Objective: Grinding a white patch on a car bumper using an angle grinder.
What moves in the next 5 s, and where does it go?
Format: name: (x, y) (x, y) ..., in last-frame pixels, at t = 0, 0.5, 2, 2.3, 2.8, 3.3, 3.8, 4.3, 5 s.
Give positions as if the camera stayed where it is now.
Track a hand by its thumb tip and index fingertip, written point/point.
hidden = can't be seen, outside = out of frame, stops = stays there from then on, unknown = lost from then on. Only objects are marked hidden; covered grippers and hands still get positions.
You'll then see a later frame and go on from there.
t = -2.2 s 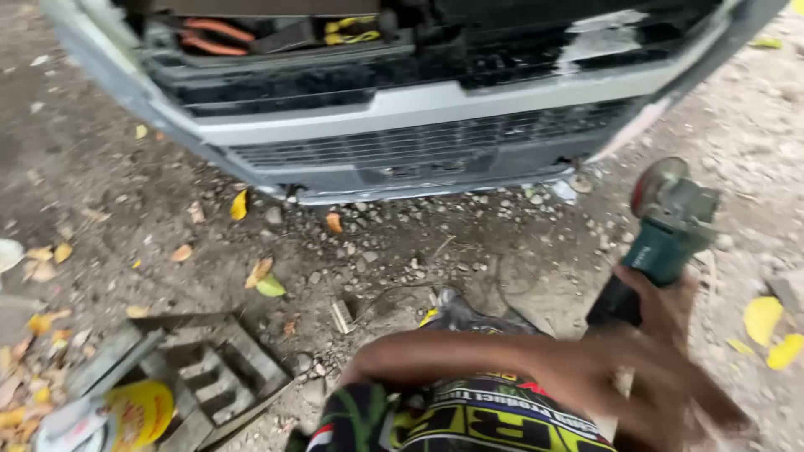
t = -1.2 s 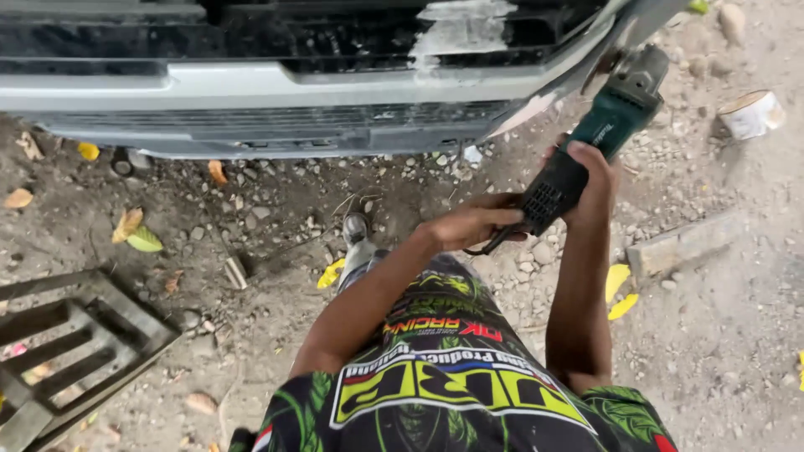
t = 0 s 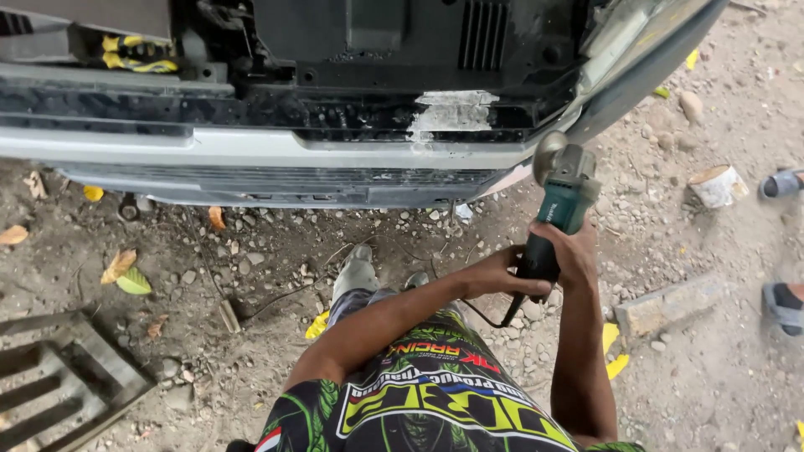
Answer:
teal and black corded angle grinder: (558, 215) (516, 209) (476, 199) (456, 201) (488, 203) (473, 200) (523, 190) (564, 169) (572, 173)
left hand: (545, 296)/(545, 272) (512, 211)/(519, 236) (469, 204)/(488, 226) (451, 209)/(471, 229) (478, 207)/(496, 230) (466, 207)/(486, 227) (474, 218)/(487, 223) (414, 133)/(374, 114) (421, 140)/(415, 146)
right hand: (540, 224)/(551, 214) (505, 217)/(523, 203) (463, 214)/(483, 195) (444, 219)/(466, 192) (470, 222)/(493, 202) (461, 215)/(481, 197) (505, 218)/(522, 188) (545, 195)/(555, 163) (552, 193)/(564, 163)

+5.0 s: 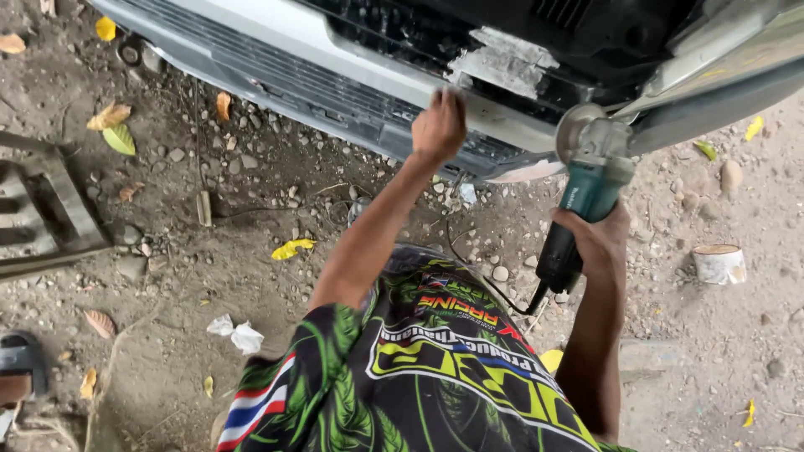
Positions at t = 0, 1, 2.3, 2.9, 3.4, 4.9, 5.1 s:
teal and black corded angle grinder: (585, 201) (526, 153) (507, 146) (482, 130) (516, 151) (555, 171) (548, 163)
left hand: (458, 99)/(448, 103) (522, 152)/(525, 161) (502, 144)/(505, 160) (472, 128)/(479, 146) (511, 144)/(512, 162) (553, 163)/(549, 184) (546, 154)/(545, 175)
right hand: (558, 211)/(583, 188) (514, 172)/(534, 150) (493, 160)/(520, 145) (467, 152)/(496, 133) (500, 160)/(526, 149) (536, 177)/(565, 172) (532, 173)/(558, 163)

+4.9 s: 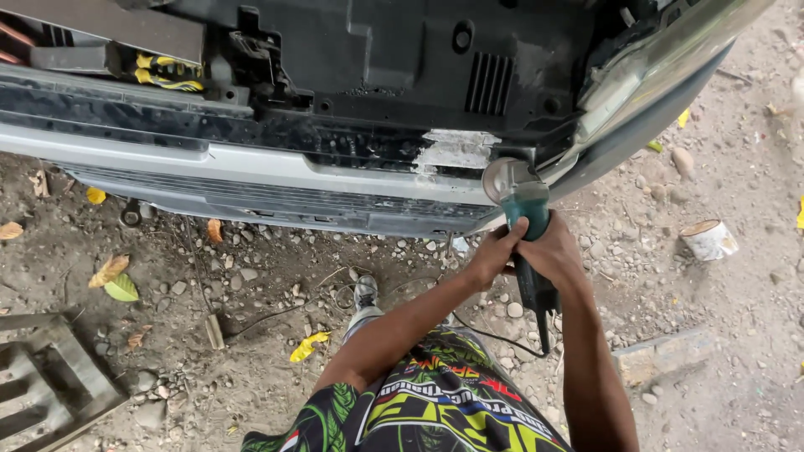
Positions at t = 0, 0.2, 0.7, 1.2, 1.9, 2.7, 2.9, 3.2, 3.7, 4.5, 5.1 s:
teal and black corded angle grinder: (528, 222) (519, 218) (501, 207) (482, 203) (486, 207) (522, 221) (511, 217) (490, 213) (471, 210) (510, 220) (464, 209)
left hand: (523, 219)/(528, 231) (513, 214)/(522, 225) (493, 207)/(504, 216) (475, 204)/(486, 212) (480, 208)/(488, 214) (515, 220)/(520, 229) (506, 218)/(512, 226) (484, 215)/(495, 221) (463, 211)/(475, 218) (504, 222)/(511, 232) (459, 213)/(469, 219)
right hand: (514, 235)/(536, 219) (508, 233)/(527, 214) (492, 226)/(509, 205) (477, 225)/(493, 196) (482, 230)/(496, 203) (506, 237)/(528, 220) (499, 238)/(519, 218) (483, 232)/(499, 208) (465, 232)/(483, 202) (499, 235)/(518, 217) (458, 230)/(481, 205)

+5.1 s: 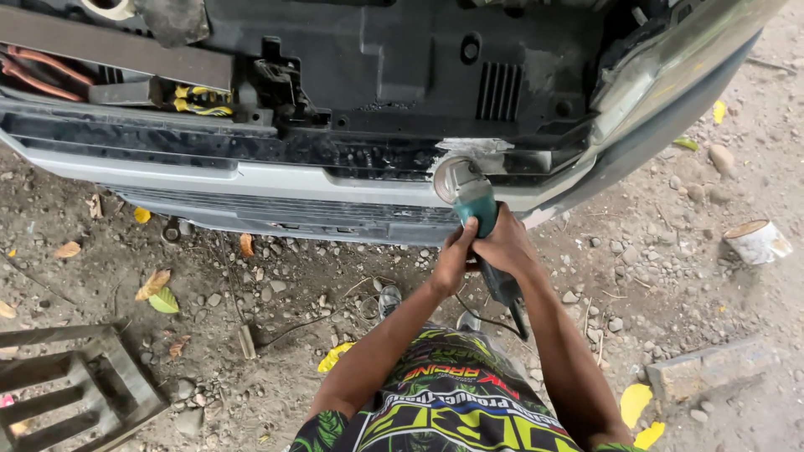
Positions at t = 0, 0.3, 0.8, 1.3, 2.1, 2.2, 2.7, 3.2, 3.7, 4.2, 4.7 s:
teal and black corded angle grinder: (477, 217) (506, 224) (527, 234) (497, 228) (447, 230) (447, 231) (479, 234) (514, 238) (484, 231) (441, 227) (411, 230)
left hand: (471, 221)/(484, 228) (498, 226)/(507, 234) (519, 233)/(528, 244) (490, 232)/(499, 236) (440, 233)/(451, 238) (440, 234)/(449, 236) (473, 236)/(477, 240) (508, 239)/(512, 247) (478, 233)/(484, 235) (436, 233)/(445, 237) (404, 236)/(411, 236)
right hand: (471, 238)/(494, 213) (496, 243)/(518, 218) (512, 248)/(536, 230) (486, 246)/(507, 223) (442, 247)/(459, 221) (442, 247)/(459, 222) (472, 255)/(488, 228) (500, 254)/(520, 233) (473, 248)/(493, 224) (437, 247)/(455, 220) (406, 253)/(424, 219)

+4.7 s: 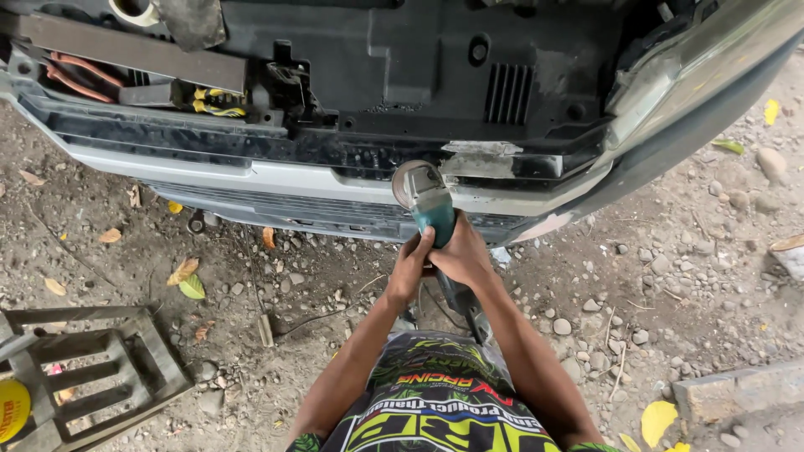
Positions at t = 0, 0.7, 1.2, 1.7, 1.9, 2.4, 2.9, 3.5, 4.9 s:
teal and black corded angle grinder: (436, 225) (437, 212) (445, 211) (457, 222) (480, 225) (573, 232) (583, 225) (547, 220) (594, 236)
left hand: (427, 230)/(437, 231) (431, 213)/(443, 222) (436, 213)/(446, 222) (448, 225)/(458, 231) (471, 231)/(479, 234) (563, 233)/(571, 242) (571, 226)/(586, 235) (537, 223)/(553, 227) (586, 236)/(595, 244)
right hand: (429, 247)/(449, 214) (435, 233)/(453, 209) (441, 233)/(459, 207) (451, 242)/(471, 215) (472, 246)/(494, 218) (555, 249)/(577, 229) (565, 241)/(590, 220) (540, 240)/(564, 213) (576, 253)/(603, 233)

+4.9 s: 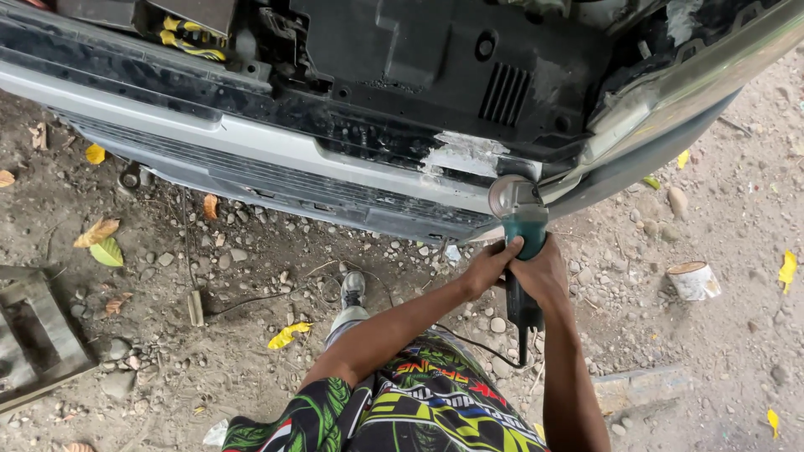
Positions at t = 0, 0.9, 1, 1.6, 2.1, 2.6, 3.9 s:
teal and black corded angle grinder: (524, 240) (467, 218) (463, 219) (489, 227) (494, 242) (447, 236) (464, 252)
left hand: (517, 239)/(521, 247) (459, 223)/(470, 228) (456, 222)/(467, 228) (482, 227)/(489, 233) (492, 242)/(489, 244) (445, 242)/(445, 234) (465, 258)/(458, 248)
right hand: (507, 254)/(531, 238) (461, 241)/(483, 213) (459, 242)/(480, 212) (480, 245)/(501, 220) (479, 258)/(500, 239) (434, 248)/(454, 228) (450, 259)/(471, 243)

